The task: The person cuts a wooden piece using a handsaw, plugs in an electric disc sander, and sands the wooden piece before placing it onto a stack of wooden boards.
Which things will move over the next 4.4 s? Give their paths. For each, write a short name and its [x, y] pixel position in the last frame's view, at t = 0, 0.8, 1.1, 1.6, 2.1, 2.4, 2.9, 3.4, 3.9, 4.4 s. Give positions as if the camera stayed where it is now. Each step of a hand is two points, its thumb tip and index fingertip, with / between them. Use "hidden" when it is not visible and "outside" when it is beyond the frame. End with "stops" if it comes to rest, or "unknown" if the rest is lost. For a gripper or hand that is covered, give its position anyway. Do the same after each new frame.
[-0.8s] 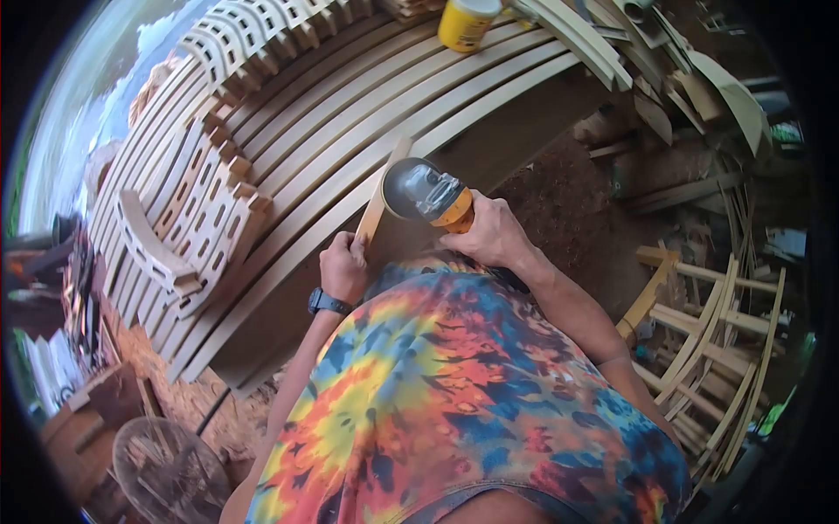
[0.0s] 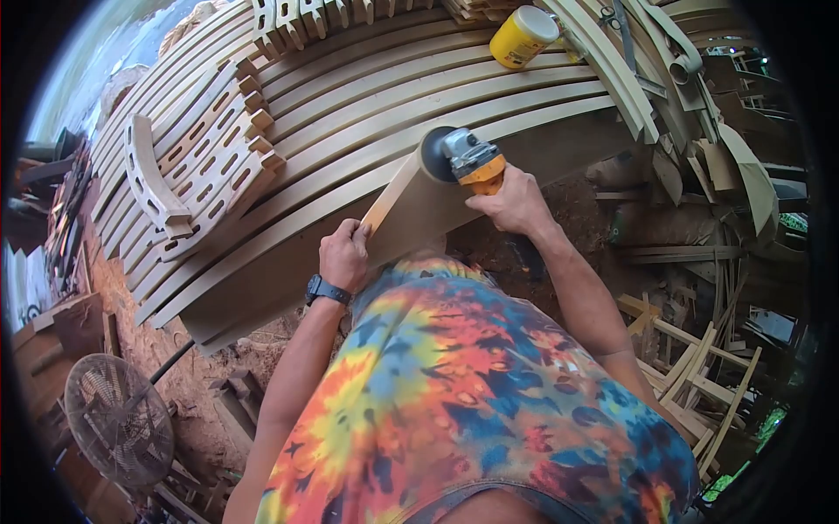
orange and black electric disc sander: [485, 176] [431, 226] [433, 221] [483, 190] [537, 244] [535, 232] [545, 168] [451, 106] [387, 345] [529, 440]
thin flat wooden slat: [392, 193] [367, 223] [366, 219] [375, 203] [359, 216] [296, 156] outside outside hidden hidden
left hand: [364, 221]/[362, 227] [349, 236]/[359, 254] [347, 233]/[357, 254] [343, 229]/[351, 250] [331, 237]/[326, 266] [316, 197]/[318, 208] outside/[334, 16] [520, 221]/[476, 177] [497, 318]/[467, 327] [562, 394]/[549, 387]
right hand: [475, 197]/[489, 174] [434, 248]/[446, 219] [432, 242]/[448, 214] [468, 212]/[489, 197] [515, 247]/[523, 241] [511, 240]/[520, 235] [527, 181]/[531, 170] [443, 124]/[437, 118] [374, 341]/[375, 334] [531, 436]/[522, 432]

